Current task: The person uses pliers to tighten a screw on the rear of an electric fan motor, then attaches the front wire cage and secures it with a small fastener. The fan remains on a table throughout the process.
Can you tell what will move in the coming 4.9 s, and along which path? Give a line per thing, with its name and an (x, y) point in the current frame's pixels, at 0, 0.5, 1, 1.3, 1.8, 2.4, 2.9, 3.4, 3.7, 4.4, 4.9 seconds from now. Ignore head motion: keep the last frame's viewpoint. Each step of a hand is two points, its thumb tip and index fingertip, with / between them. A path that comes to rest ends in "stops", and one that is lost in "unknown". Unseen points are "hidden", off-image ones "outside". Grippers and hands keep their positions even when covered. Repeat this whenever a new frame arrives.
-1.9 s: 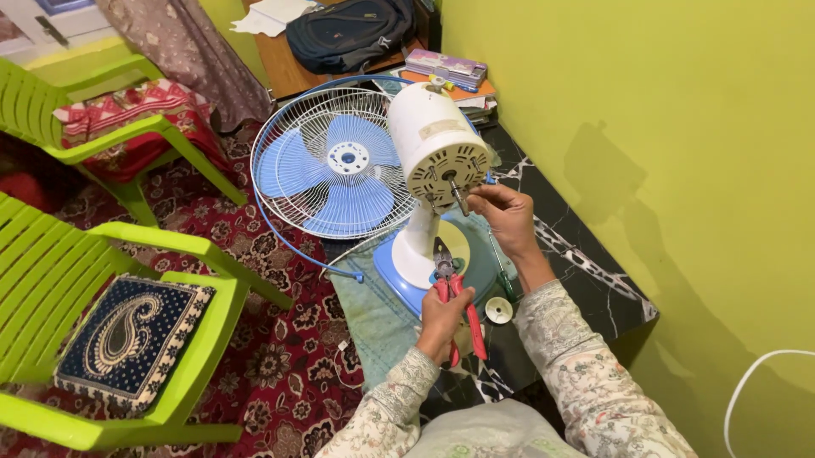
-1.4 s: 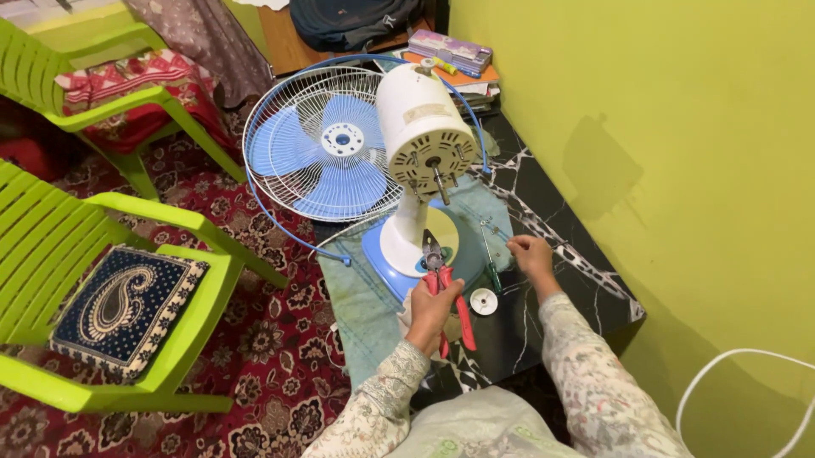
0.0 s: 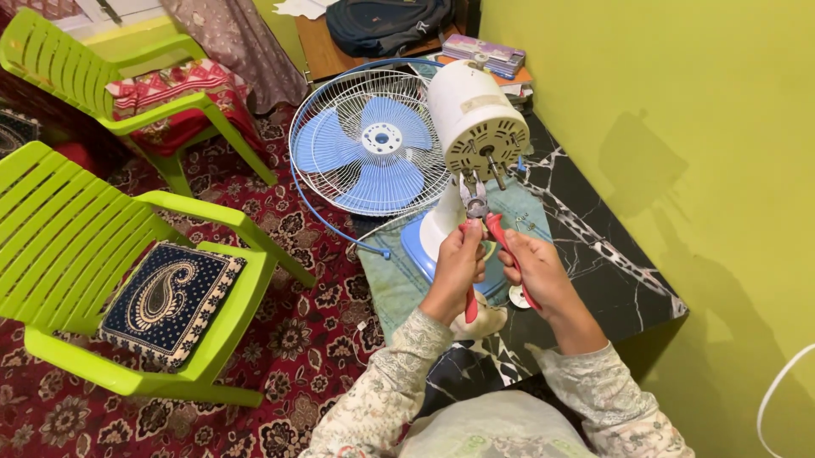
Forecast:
red-handled pliers: (483, 233) (482, 232) (494, 232) (496, 230) (501, 228) (499, 224) (492, 248) (489, 231) (489, 227) (497, 228) (504, 222)
left hand: (475, 222)/(480, 239) (487, 227)/(487, 228) (493, 213)/(514, 233) (498, 205)/(519, 221) (484, 213)/(522, 231) (525, 208)/(518, 218) (486, 238)/(491, 250) (486, 216)/(492, 228) (508, 210)/(503, 230) (513, 220)/(512, 232) (538, 206)/(523, 222)
right hand: (510, 234)/(500, 251) (511, 231)/(499, 236) (533, 242)/(489, 267) (546, 242)/(485, 264) (515, 258)/(508, 269) (521, 279)/(529, 228) (532, 271)/(515, 262) (525, 248)/(509, 238) (523, 248)/(507, 239) (530, 262)/(509, 282) (530, 288)/(554, 232)

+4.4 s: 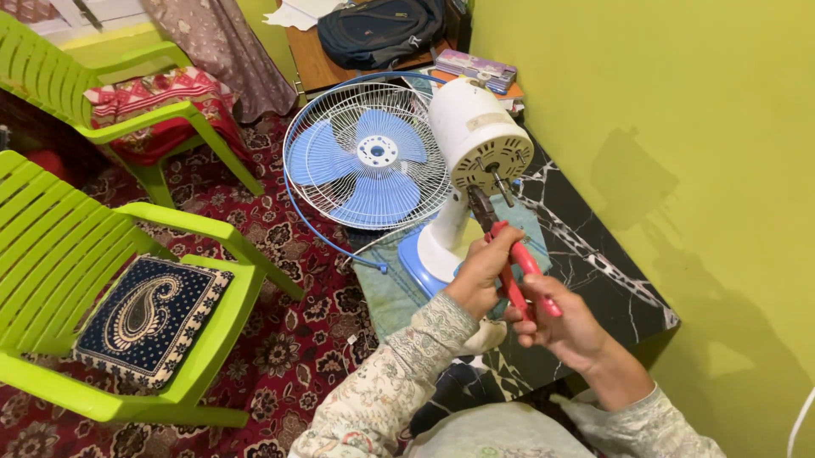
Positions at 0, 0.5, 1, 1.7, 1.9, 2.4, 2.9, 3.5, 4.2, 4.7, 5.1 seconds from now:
left hand: (516, 235)/(515, 248) (543, 222)/(528, 237) (526, 238)/(526, 245) (525, 233)/(523, 242) (522, 239)/(524, 250) (533, 225)/(524, 239) (511, 239)/(514, 237) (525, 234)/(525, 250) (522, 242)/(524, 253) (530, 238)/(529, 252) (522, 242)/(521, 254)
right hand: (536, 278)/(514, 298) (536, 305)/(561, 249) (518, 297)/(518, 294) (540, 290)/(536, 265) (531, 286)/(518, 277) (529, 309)/(544, 245) (497, 315)/(525, 262) (536, 290)/(528, 274) (514, 302)/(536, 257) (516, 318)/(552, 256) (536, 288)/(521, 280)

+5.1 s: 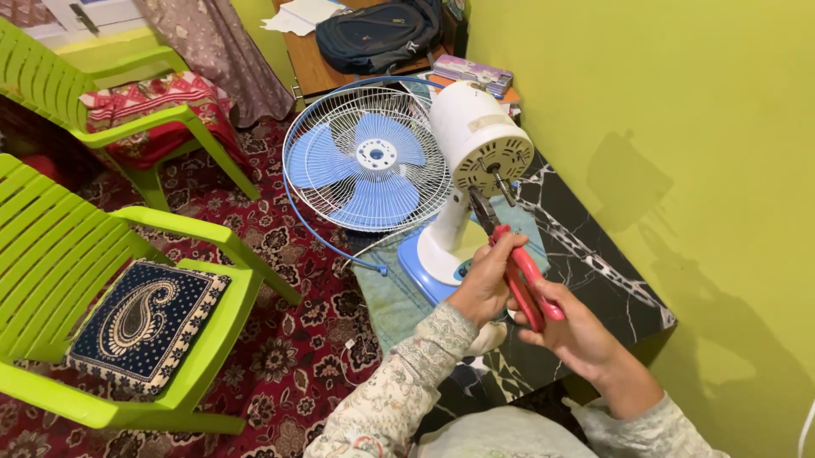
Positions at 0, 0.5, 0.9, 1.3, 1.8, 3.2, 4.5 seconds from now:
left hand: (520, 237)/(520, 249) (536, 231)/(522, 248) (520, 239)/(520, 252) (537, 232)/(527, 247) (503, 242)/(501, 257) (519, 225)/(523, 236) (526, 231)/(520, 244)
right hand: (535, 282)/(520, 275) (524, 311)/(557, 247) (523, 292)/(517, 291) (522, 311)/(555, 248) (540, 278)/(529, 264) (555, 264)/(503, 290) (522, 306)/(540, 261)

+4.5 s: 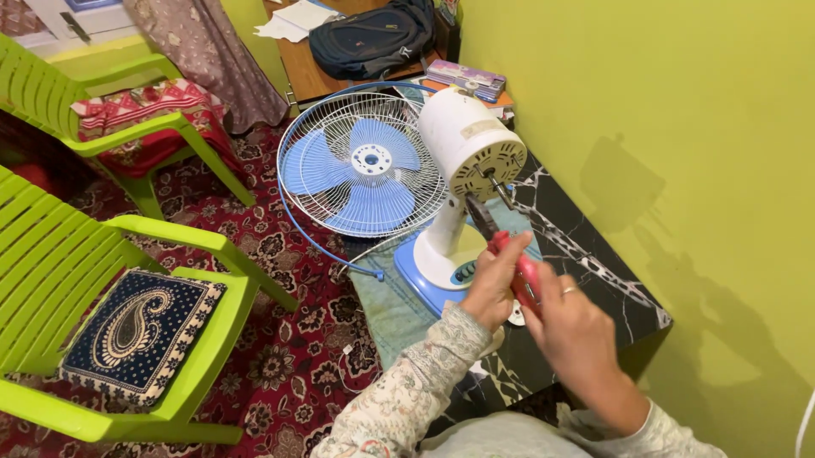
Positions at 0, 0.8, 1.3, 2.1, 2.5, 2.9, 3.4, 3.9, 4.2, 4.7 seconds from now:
red-handled pliers: (504, 248) (467, 327) (462, 336) (448, 325) stops
left hand: (525, 234)/(519, 246) (470, 326)/(474, 321) (451, 317)/(455, 315) (460, 197)/(476, 194) (468, 195)/(491, 192) (467, 198)/(484, 193) (458, 196)/(479, 193) (458, 197)/(484, 191) stops
right hand: (522, 309)/(539, 264) (486, 325)/(479, 312) (472, 310)/(472, 301) (470, 199)/(481, 187) (468, 215)/(475, 190) (474, 188)/(470, 202) (460, 213)/(476, 185) (463, 221)/(466, 189) (465, 221)/(470, 187) (464, 221)/(462, 193)

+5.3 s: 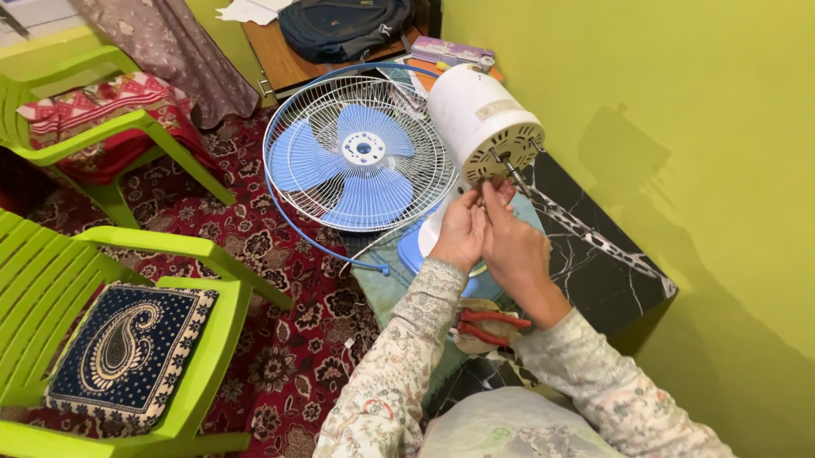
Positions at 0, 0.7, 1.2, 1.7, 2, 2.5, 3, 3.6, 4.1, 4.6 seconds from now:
small metal nut: (484, 183) (483, 204) (483, 208) (482, 209) (480, 209) hidden hidden hidden hidden hidden
left hand: (478, 190)/(498, 182) (474, 195)/(491, 184) (480, 195)/(497, 185) (477, 190)/(496, 181) (474, 192)/(494, 181) (472, 195)/(486, 189) (473, 197)/(490, 191) (461, 196)/(469, 191) (474, 193)/(471, 186) (478, 193)/(473, 188)
right hand: (485, 221)/(483, 192) (480, 221)/(474, 204) (479, 230)/(466, 200) (487, 222)/(478, 193) (493, 213)/(491, 193) (488, 188)/(487, 203) (481, 197)/(489, 194) (506, 191)/(503, 180) (490, 194)/(491, 177) (493, 189)/(486, 182)

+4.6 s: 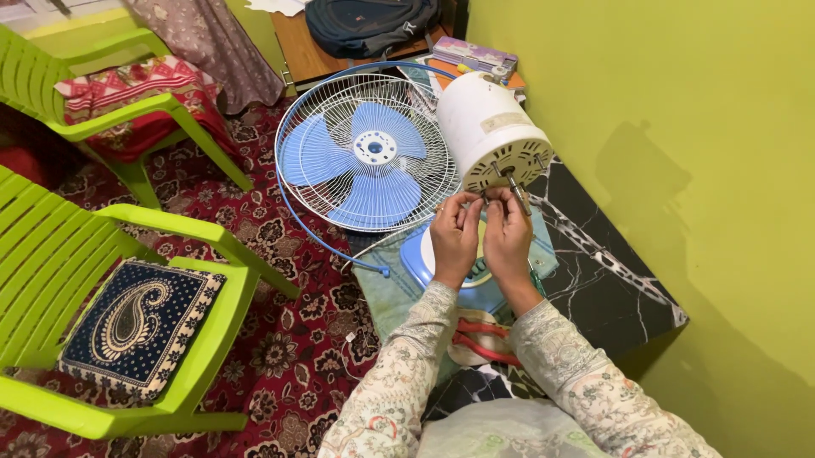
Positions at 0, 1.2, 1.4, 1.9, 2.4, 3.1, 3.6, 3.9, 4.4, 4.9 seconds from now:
small metal nut: hidden hidden hidden hidden hidden (490, 273) (543, 271) (552, 261) (556, 247) (560, 245)
small metal washer: (485, 196) (483, 197) (482, 197) (484, 198) (485, 197) (503, 259) (565, 259) (569, 249) hidden hidden
left hand: (478, 204)/(474, 199) (477, 203)/(473, 196) (475, 203)/(472, 196) (479, 207)/(474, 198) (484, 205)/(479, 203) (478, 263)/(481, 269) (537, 255)/(544, 252) (548, 242)/(556, 240) (535, 233)/(556, 229) (553, 221)/(571, 222)
right hand: (494, 201)/(488, 194) (485, 205)/(492, 190) (484, 206)/(492, 191) (489, 202)/(488, 192) (490, 201)/(483, 197) (508, 255)/(505, 252) (562, 255)/(559, 254) (567, 245)/(567, 242) (564, 250)/(566, 240) (561, 239)/(563, 240)

